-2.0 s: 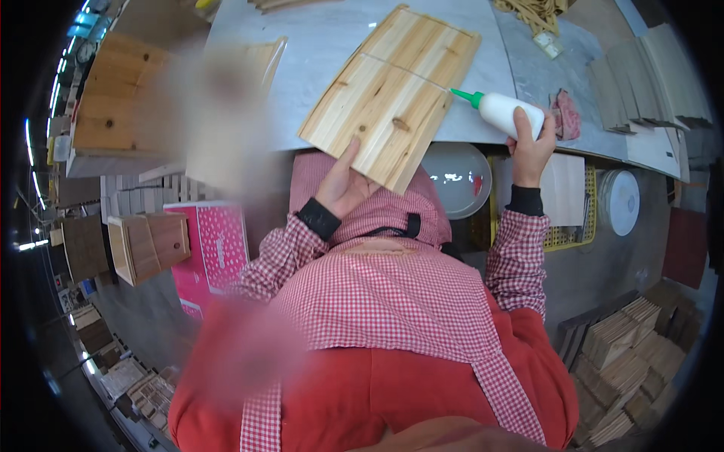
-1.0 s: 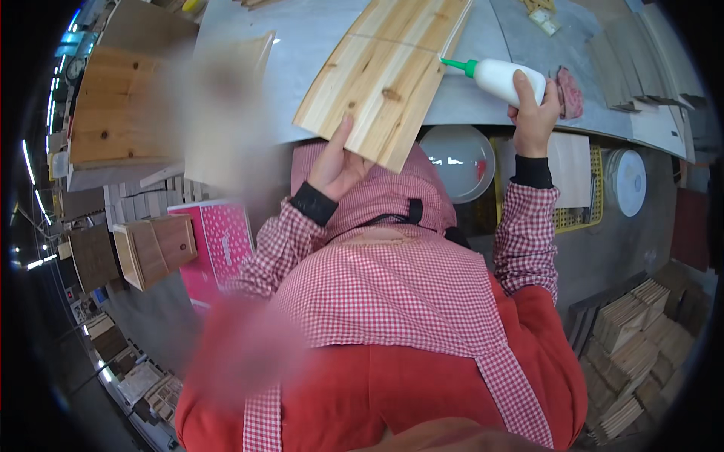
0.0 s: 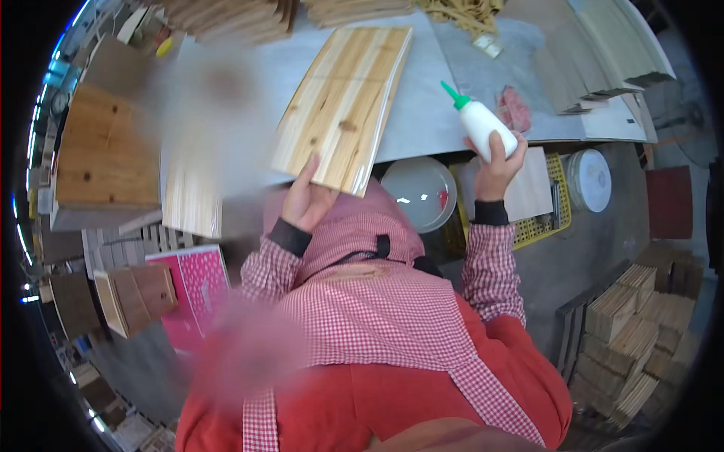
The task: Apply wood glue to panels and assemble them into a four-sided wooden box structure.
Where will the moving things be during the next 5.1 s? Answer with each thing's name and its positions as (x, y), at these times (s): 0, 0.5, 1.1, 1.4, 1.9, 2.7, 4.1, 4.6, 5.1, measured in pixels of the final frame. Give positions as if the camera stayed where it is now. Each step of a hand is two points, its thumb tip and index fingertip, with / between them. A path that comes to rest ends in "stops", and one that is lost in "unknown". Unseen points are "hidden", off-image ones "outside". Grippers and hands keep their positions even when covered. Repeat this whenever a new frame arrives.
wooden side panel: (343, 104) (334, 98) (332, 100) (331, 102) (335, 99) (304, 126) (239, 121) (283, 110) (273, 112)
white glue bottle with green nozzle: (484, 127) (518, 81) (495, 44) (503, 72) (510, 80) hidden (516, 70) stops
wooden side panel: hidden hidden hidden hidden hidden outside (360, 111) (364, 115) (363, 119)
left hand: (313, 157)/(327, 145) (301, 165)/(319, 154) (301, 169)/(317, 158) (302, 168)/(317, 160) (305, 165)/(321, 157) (290, 192)/(295, 167) (271, 175)/(262, 161) (301, 178)/(290, 163) (286, 185)/(276, 174)
right hand: (494, 134)/(503, 128) (519, 82)/(534, 93) (480, 44)/(506, 54) (489, 50)/(515, 53) (503, 83)/(523, 84) outside (350, 194)/(339, 153) (353, 196)/(341, 159) (522, 98)/(533, 87)

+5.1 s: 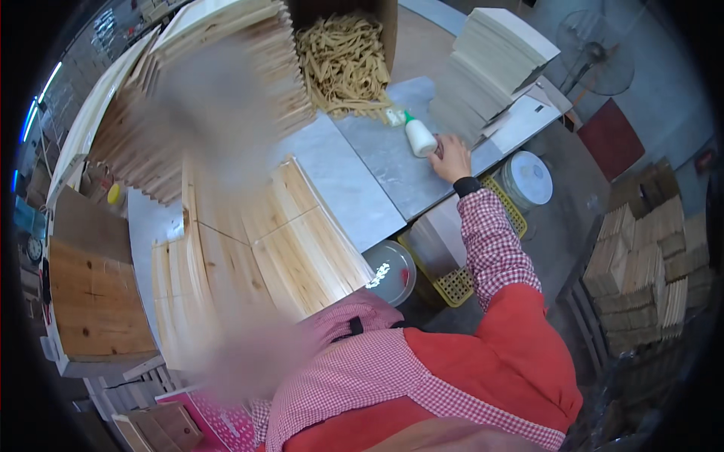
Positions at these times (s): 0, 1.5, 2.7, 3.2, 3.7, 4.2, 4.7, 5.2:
wooden side panel: (226, 260) (228, 275) (221, 260) (221, 267) (224, 266) (222, 265) (226, 261) (227, 256)
small pale plywood sheet: hidden (478, 29) (257, 157) (254, 169) (243, 155) (247, 155) (241, 157) (240, 159)
left hand: (262, 320)/(250, 313) (265, 315)/(255, 307) (267, 311)/(261, 305) (269, 314)/(260, 306) (269, 317)/(262, 309) (269, 319)/(263, 312) (276, 320)/(264, 310) (280, 323)/(264, 307)
right hand: (433, 154)/(439, 140) (479, 8)/outside (249, 120)/(235, 119) (265, 146)/(259, 129) (264, 128)/(258, 122) (257, 127)/(251, 122) (247, 145)/(246, 129) (244, 149)/(240, 130)

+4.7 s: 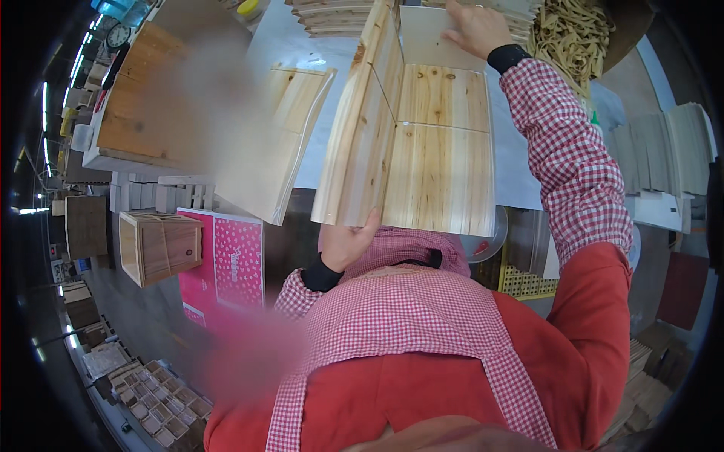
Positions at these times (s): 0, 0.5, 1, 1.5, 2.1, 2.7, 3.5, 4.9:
wooden side panel: (362, 124) (367, 119) (343, 126) (357, 122) (371, 132) stops
brownish plywood divider sheet: (564, 245) (564, 245) (564, 245) (567, 246) (614, 222) (461, 100) (444, 97) (452, 96)
left hand: (376, 213)/(369, 195) (378, 218)/(372, 193) (363, 196)/(352, 176) (364, 194)/(349, 175) (384, 204)/(376, 203) (386, 203)/(370, 216) (385, 211)/(380, 191) (358, 234)/(347, 192)
right hand: (450, 31)/(459, 17) (443, 33)/(449, 14) (542, 96)/(570, 87) (558, 264)/(552, 278) (636, 266)/(643, 254) (510, 93)/(511, 79) (471, 84)/(479, 73) outside

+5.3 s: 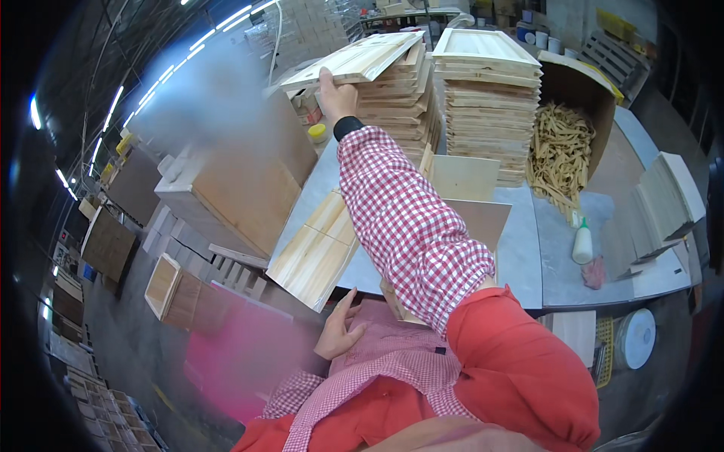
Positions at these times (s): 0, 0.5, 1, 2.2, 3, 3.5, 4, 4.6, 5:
wooden side panel: (394, 298) (394, 298) (390, 239) (372, 246) (383, 248) (395, 252) (392, 255) (393, 261) (394, 265)
brownish plywood divider sheet: (481, 221) (481, 221) (481, 221) (481, 221) (481, 221) (458, 222) stops
wooden side panel: (356, 59) (565, 156) (568, 263) (536, 254) (518, 249) (518, 250) (514, 251) (512, 252) (510, 255)
left hand: (364, 328)/(353, 290) (358, 248)/(352, 217) (415, 142)/(418, 134) (418, 145)/(420, 147) (427, 152)/(427, 153) (434, 197)/(431, 193) (433, 197)/(433, 197) (433, 198)/(433, 198) (436, 197)/(438, 193)
right hand: (317, 66)/(325, 80) (546, 195)/(565, 179) (548, 321)/(561, 307) (515, 311)/(519, 296) (504, 314)/(507, 296) (503, 308)/(508, 298) (504, 305)/(507, 297) (505, 305)/(508, 298) (506, 304)/(512, 291)

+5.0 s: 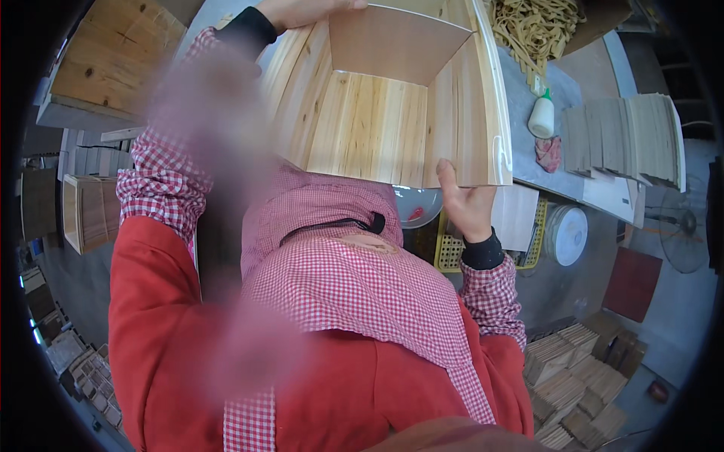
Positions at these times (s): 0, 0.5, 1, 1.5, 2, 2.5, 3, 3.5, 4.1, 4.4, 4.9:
wooden side panel: (296, 96) (298, 90) (311, 83) (346, 75) (345, 69) (345, 69) (345, 69) (342, 81) (301, 125) (290, 134) hidden
wooden side panel: (369, 127) (369, 127) (372, 128) (374, 132) (364, 165) stops
small pale plywood sheet: (419, 7) (419, 7) outside outside outside hidden hidden hidden hidden hidden hidden
brownish plywood divider sheet: (394, 43) (387, 41) (394, 44) (406, 40) (410, 31) hidden hidden hidden hidden hidden hidden
wooden side panel: (468, 99) (466, 92) (465, 93) (469, 97) (445, 169) stops
wooden side panel: (213, 142) (213, 142) (213, 142) (213, 142) (193, 101) outside (387, 22) (385, 34) (388, 48) (401, 57) (384, 61)
left hand: (360, 4)/(364, 1) outside outside outside (182, 117)/(187, 109) (291, 76)/(288, 23) (319, 146)/(288, 75) (298, 127)/(297, 77) (269, 115)/(275, 78) (257, 117)/(266, 82) (200, 122)/(240, 87)
right hand: (447, 162)/(457, 146) (444, 180)/(454, 153) (495, 37)/(461, 41) (511, 51)/(474, 45) (574, 144)/(558, 130) (344, 297)/(241, 327) (491, 129)/(459, 81) (475, 124)/(432, 78) (460, 148)/(470, 102) (486, 170)/(506, 127) (520, 66)/(521, 59)

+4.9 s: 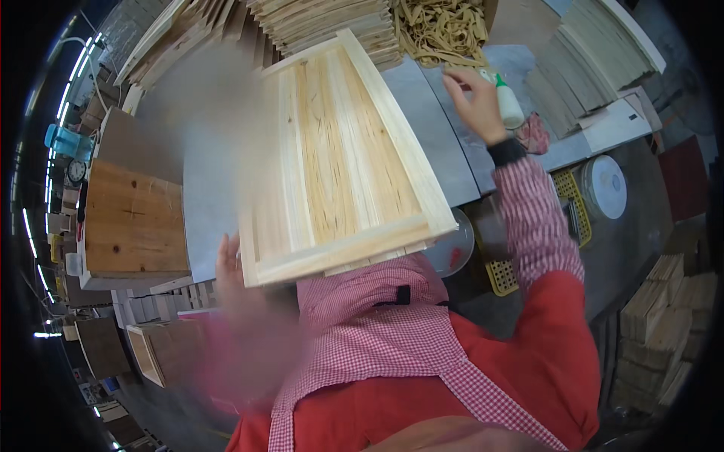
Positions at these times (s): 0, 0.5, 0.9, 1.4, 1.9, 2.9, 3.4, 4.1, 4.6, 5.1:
wooden side panel: hidden hidden hidden hidden (293, 271) (301, 252) hidden hidden hidden hidden
wooden side panel: (373, 262) (373, 262) (373, 262) (373, 262) (373, 262) (373, 237) (357, 270) (357, 270) (357, 270) hidden
wooden side panel: (415, 233) (415, 233) (415, 233) (415, 233) (415, 233) (463, 194) (441, 227) hidden hidden hidden
wooden side panel: (334, 158) (329, 175) (330, 157) (325, 144) (325, 144) (366, 182) (315, 184) (318, 152) (314, 160) (331, 168)
tan rubber band: hidden (443, 41) (438, 76) (288, 312) (304, 219) (366, 173) (353, 190) (348, 126) (286, 200) (321, 118)
left hand: (219, 277)/(236, 239) (234, 291)/(242, 271) (237, 268)/(242, 251) (282, 291)/(255, 266) (233, 274)/(218, 284) (297, 269)/(297, 259) (297, 296)/(298, 296) (450, 229)/(469, 207) (295, 280)/(276, 249) (277, 281)/(270, 252)
right hand: (448, 80)/(446, 72) (436, 30)/(437, 31) (438, 49)/(442, 54) (322, 320)/(322, 315) (544, 155)/(539, 168) (474, 199)/(474, 198) (452, 184)/(452, 173) (411, 79)/(413, 79) (295, 198)/(299, 182) (315, 76)/(320, 73)

